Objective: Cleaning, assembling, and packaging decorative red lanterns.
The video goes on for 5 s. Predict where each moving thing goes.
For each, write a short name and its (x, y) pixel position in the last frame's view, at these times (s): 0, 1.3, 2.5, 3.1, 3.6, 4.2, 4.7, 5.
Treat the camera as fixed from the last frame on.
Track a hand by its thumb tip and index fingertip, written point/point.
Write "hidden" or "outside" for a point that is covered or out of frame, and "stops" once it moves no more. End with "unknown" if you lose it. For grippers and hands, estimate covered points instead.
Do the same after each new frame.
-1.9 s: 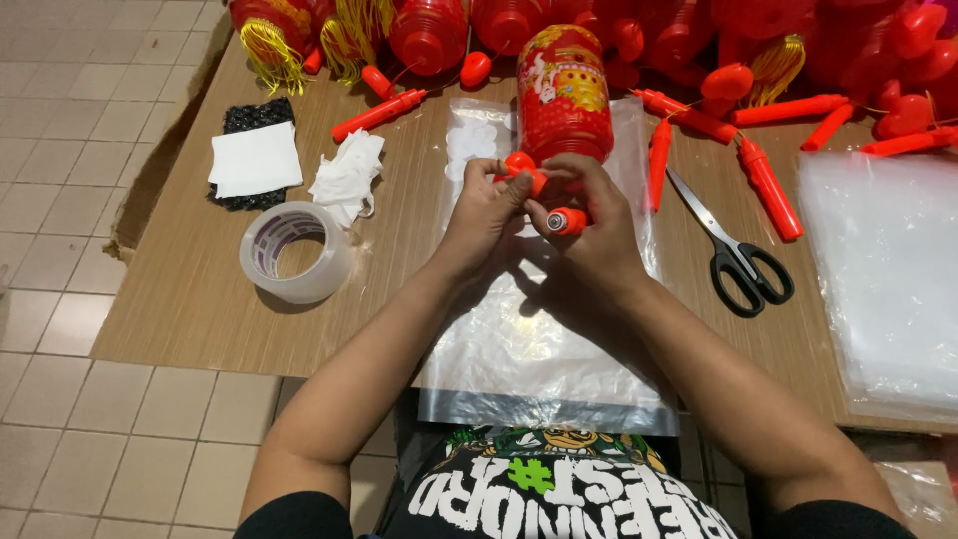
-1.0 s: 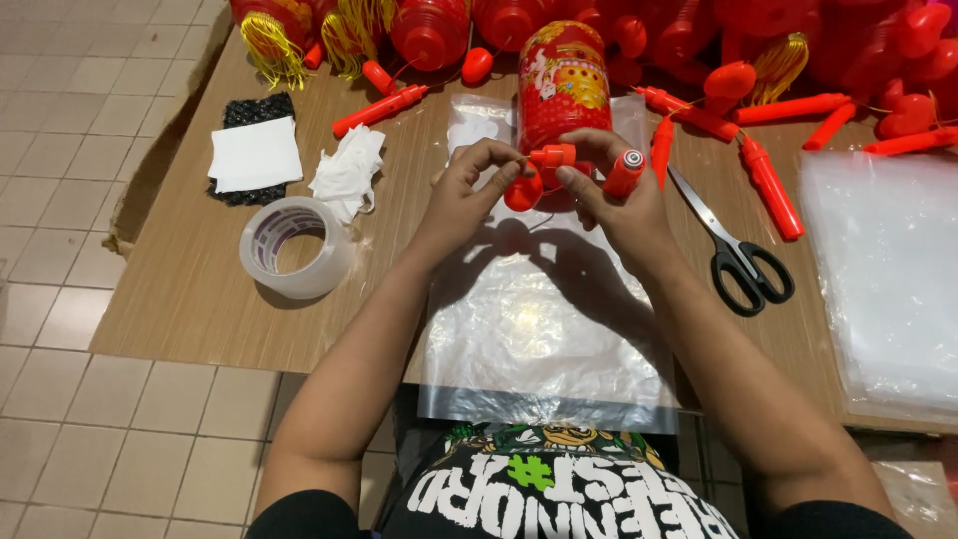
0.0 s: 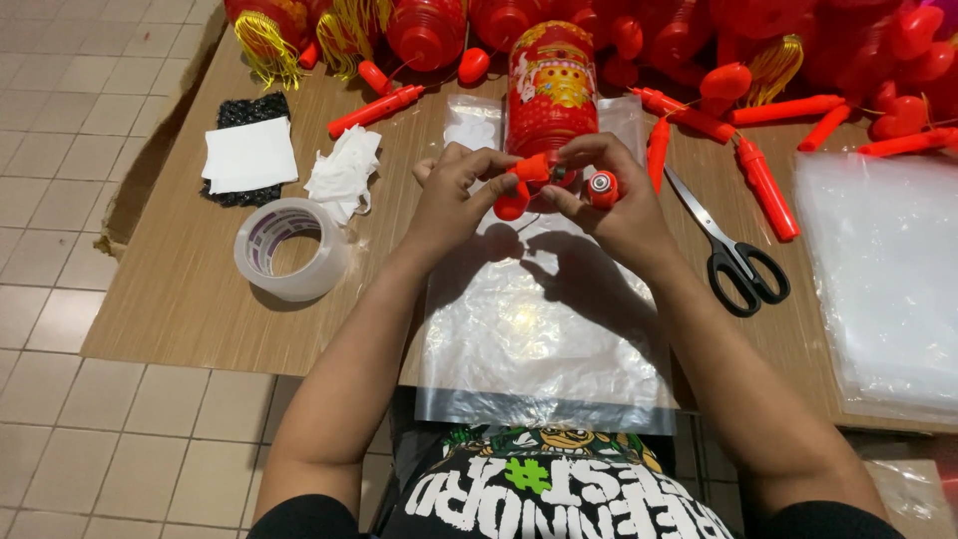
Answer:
red handle tube: (602, 190) (617, 179) (599, 197) (604, 202) (604, 198) (591, 201) (586, 201) (567, 202)
blue and white AA battery: (600, 183) (620, 168) (598, 193) (604, 197) (603, 192) (585, 197) (579, 198) (558, 198)
left hand: (516, 178)/(516, 166) (523, 177)/(522, 165) (528, 180)/(526, 171) (520, 169)/(522, 157) (535, 181)/(533, 158) (538, 185)/(544, 155) (535, 196)/(541, 175) (531, 191)/(532, 173)
right hand: (543, 195)/(559, 147) (559, 174)/(570, 161) (541, 185)/(558, 163) (536, 181)/(545, 145) (547, 178)/(554, 156) (540, 192)/(542, 174) (541, 192)/(538, 176) (534, 218)/(536, 169)

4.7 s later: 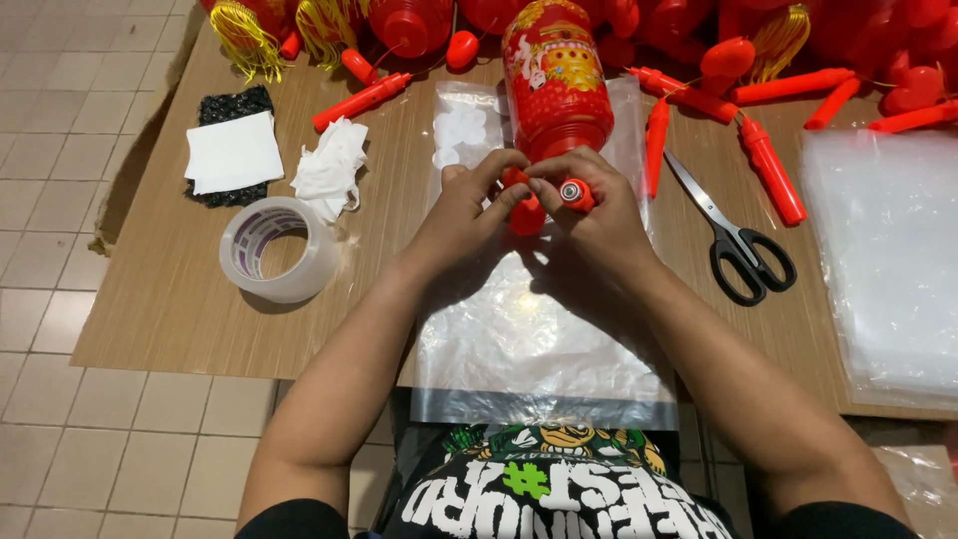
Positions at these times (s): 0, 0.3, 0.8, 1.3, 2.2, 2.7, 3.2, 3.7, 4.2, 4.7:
red handle tube: (578, 195) (558, 197) (587, 174) (575, 189) (568, 190) (560, 191) (564, 197) (557, 201) (553, 200) (556, 191)
blue and white AA battery: (570, 192) (548, 192) (563, 170) (537, 191) hidden hidden hidden hidden hidden hidden
left hand: (525, 190)/(531, 167) (521, 185)/(521, 166) (518, 192)/(520, 170) (512, 226)/(537, 168) (530, 203)/(532, 181) (520, 186)/(527, 170) (512, 188)/(521, 180) (502, 177)/(515, 187) (515, 201)/(524, 187) (513, 182)/(520, 158)
right hand: (531, 186)/(527, 169) (524, 215)/(524, 163) (579, 186)/(572, 145) (567, 205)/(559, 178) (551, 208)/(546, 179) (553, 212)/(534, 173) (558, 215)/(540, 185) (549, 218)/(531, 179) (549, 207)/(536, 201) (562, 176)/(559, 208)

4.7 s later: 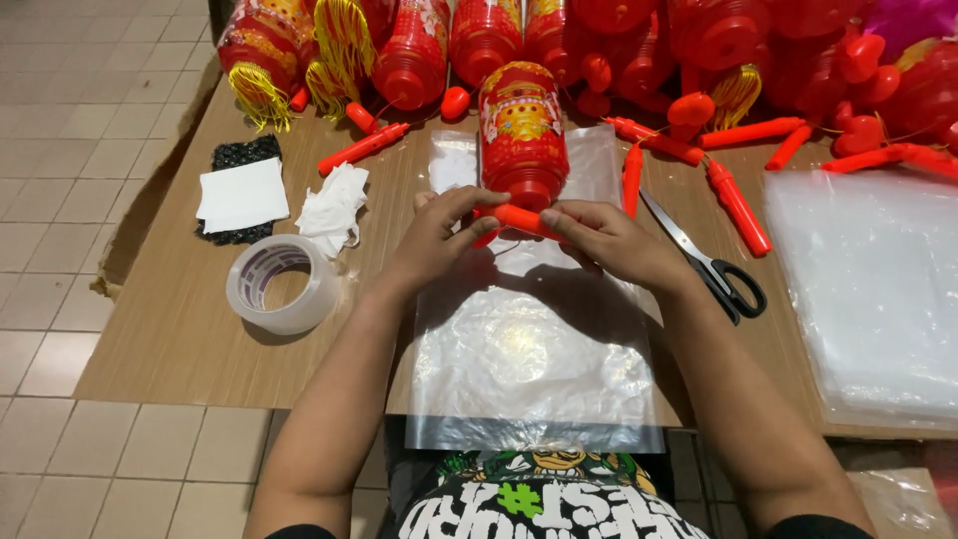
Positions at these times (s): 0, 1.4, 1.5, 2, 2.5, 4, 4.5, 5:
red printed lantern with gold tassel: (522, 133) (522, 133) (522, 133) (522, 133) (522, 133) (529, 134) (533, 183) (557, 232)
red handle tube: (542, 226) (535, 232) (537, 233) (535, 226) (545, 229) (545, 197) (576, 214) (679, 128)
small red handle cap: (500, 213) (492, 214) (493, 214) (491, 210) (497, 215) (506, 166) (532, 179) (688, 54)
left hand: (503, 218)/(509, 197) (496, 216)/(500, 203) (496, 215)/(499, 204) (495, 215)/(495, 203) (498, 216)/(498, 209) (452, 177)/(457, 153) (503, 274)/(482, 171) (524, 273)/(519, 182)
right hand: (547, 212)/(545, 241) (537, 225)/(528, 241) (536, 228)/(527, 235) (537, 220)/(525, 226) (528, 239)/(520, 220) (553, 200)/(530, 202) (587, 209)/(550, 214) (711, 127)/(628, 142)

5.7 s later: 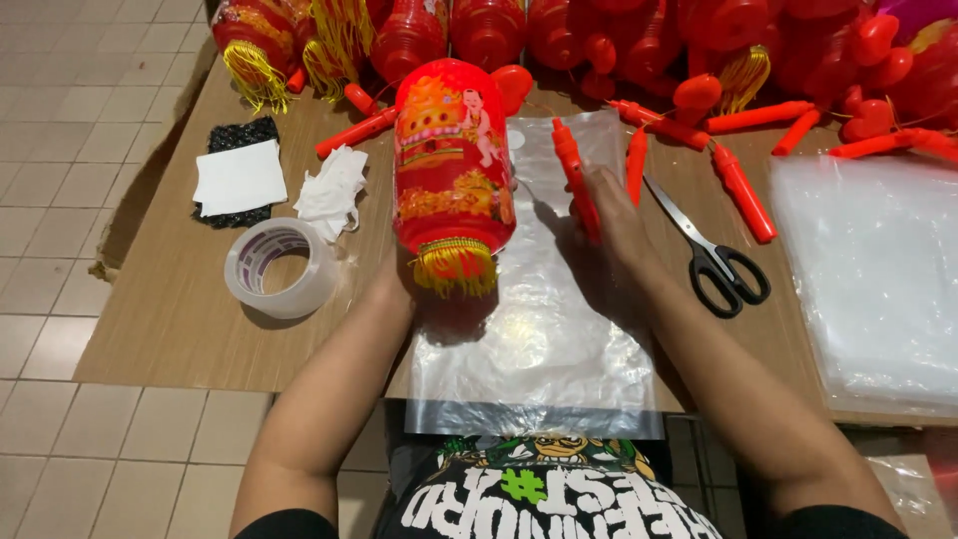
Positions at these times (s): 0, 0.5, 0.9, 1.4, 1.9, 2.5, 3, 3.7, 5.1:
red printed lantern with gold tassel: (452, 165) (474, 180) (480, 177) (504, 180) (465, 157) (445, 158) (432, 137) stops
red handle tube: (582, 195) (576, 202) (579, 204) (604, 181) (634, 179) (558, 226) (546, 230) (548, 218) (553, 214)
small red handle cap: (563, 139) (562, 155) (565, 153) (601, 117) (639, 110) (519, 182) (507, 204) stops
left hand: (483, 173)/(508, 152) (457, 139)/(488, 146) (435, 137)/(471, 145) (493, 184)/(472, 136) (483, 206)/(482, 134) (477, 205)/(473, 126) (514, 217)/(518, 191) (500, 205)/(490, 207) (511, 207)/(495, 205)
right hand: (588, 159)/(571, 187) (575, 166)/(567, 211) (577, 167)/(566, 203) (599, 161)/(590, 167) (650, 134)/(614, 157) (545, 210)/(533, 218) (539, 238)/(512, 213) (539, 240)/(522, 198) (542, 226)/(543, 199)

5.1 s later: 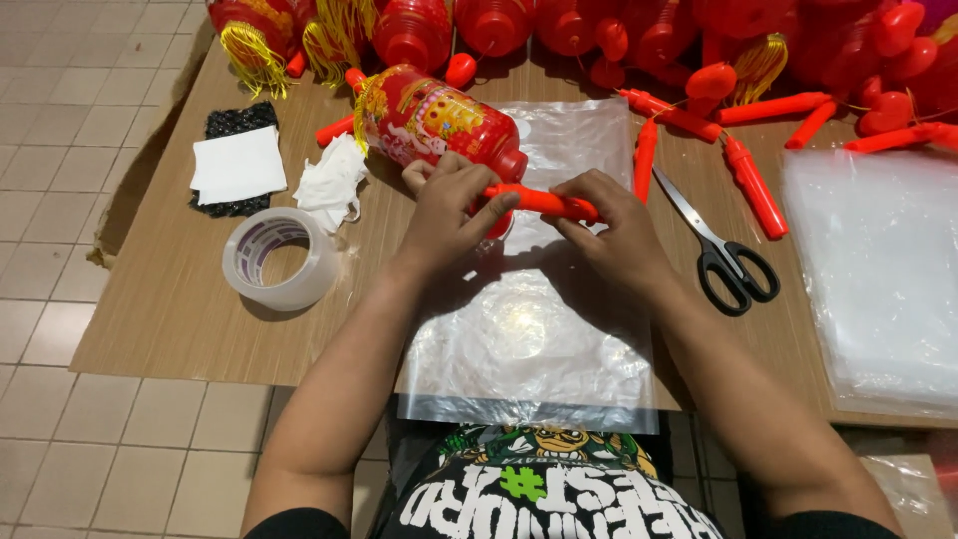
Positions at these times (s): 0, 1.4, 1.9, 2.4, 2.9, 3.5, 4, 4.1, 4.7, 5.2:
red handle tube: (563, 207) (555, 207) (561, 199) (559, 198) (614, 155) (566, 185) (585, 169) (570, 179) (601, 174) (595, 215)
small red handle cap: (507, 193) (500, 188) (504, 181) (493, 183) (540, 242) (531, 275) stops
blue and white AA battery: hidden hidden hidden (511, 186) (575, 130) (509, 217) (518, 216) (524, 221) (510, 210) (524, 236)
blue and white AA battery: hidden hidden hidden hidden hidden hidden hidden hidden (509, 194) (521, 222)
left hand: (520, 199)/(502, 197) (512, 189)/(501, 180) (513, 198)/(509, 167) (503, 180)/(495, 173) (554, 260)/(549, 230) (471, 160)/(547, 187) (474, 164)/(548, 193) (483, 168)/(553, 200) (465, 157)/(546, 185) (485, 172)/(550, 208)
right hand: (550, 219)/(552, 192) (542, 219)/(544, 194) (547, 210)/(550, 184) (552, 208)/(559, 186) (602, 170)/(617, 143) (573, 195)/(565, 177) (587, 184)/(587, 155) (574, 191)/(572, 168) (602, 193)/(602, 165) (517, 250)/(516, 200)

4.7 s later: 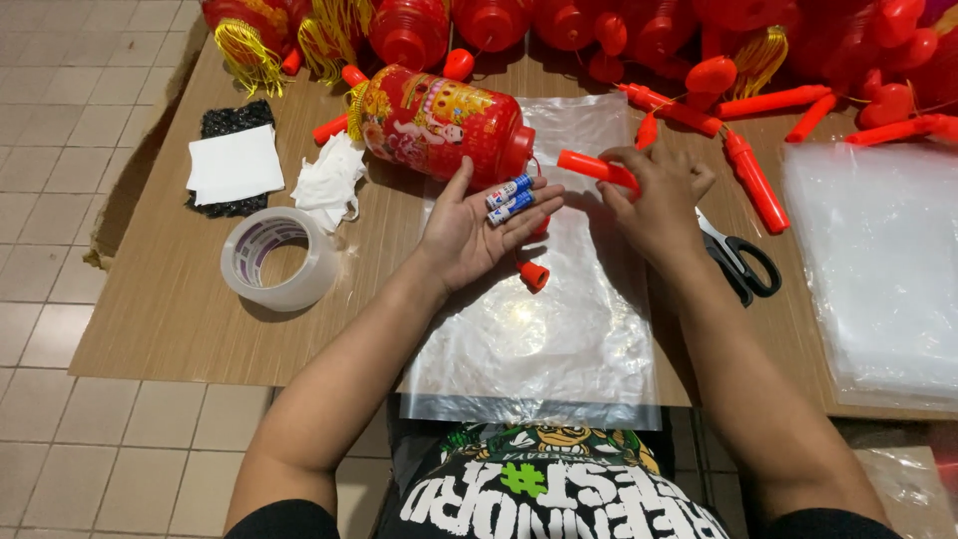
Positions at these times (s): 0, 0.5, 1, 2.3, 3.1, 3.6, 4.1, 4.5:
red handle tube: (602, 171) (597, 213) (597, 213) (597, 213) (597, 213) (597, 213) (597, 213) (576, 218)
small red handle cap: (533, 275) (533, 275) (533, 275) (533, 275) (533, 275) (521, 271) (527, 242) (520, 206)
blue and white AA battery: (510, 208) (525, 234) (536, 252) (698, 142) (690, 148) stops
blue and white AA battery: (509, 192) (522, 220) (539, 239) (715, 145) (738, 138) (711, 152) stops
left hand: (465, 155)/(546, 183) (485, 170)/(550, 205) (501, 172)/(551, 219) (480, 159)/(545, 192) (545, 243)/(551, 230) (511, 284)/(530, 266) (529, 263)/(534, 242) (522, 210)/(532, 193)
right hand: (602, 190)/(602, 162) (518, 249)/(517, 198) (520, 269)/(519, 229) (692, 146)/(697, 132) (726, 130)/(743, 128) (700, 155)/(713, 129) (714, 153)/(739, 124) (573, 235)/(583, 207)

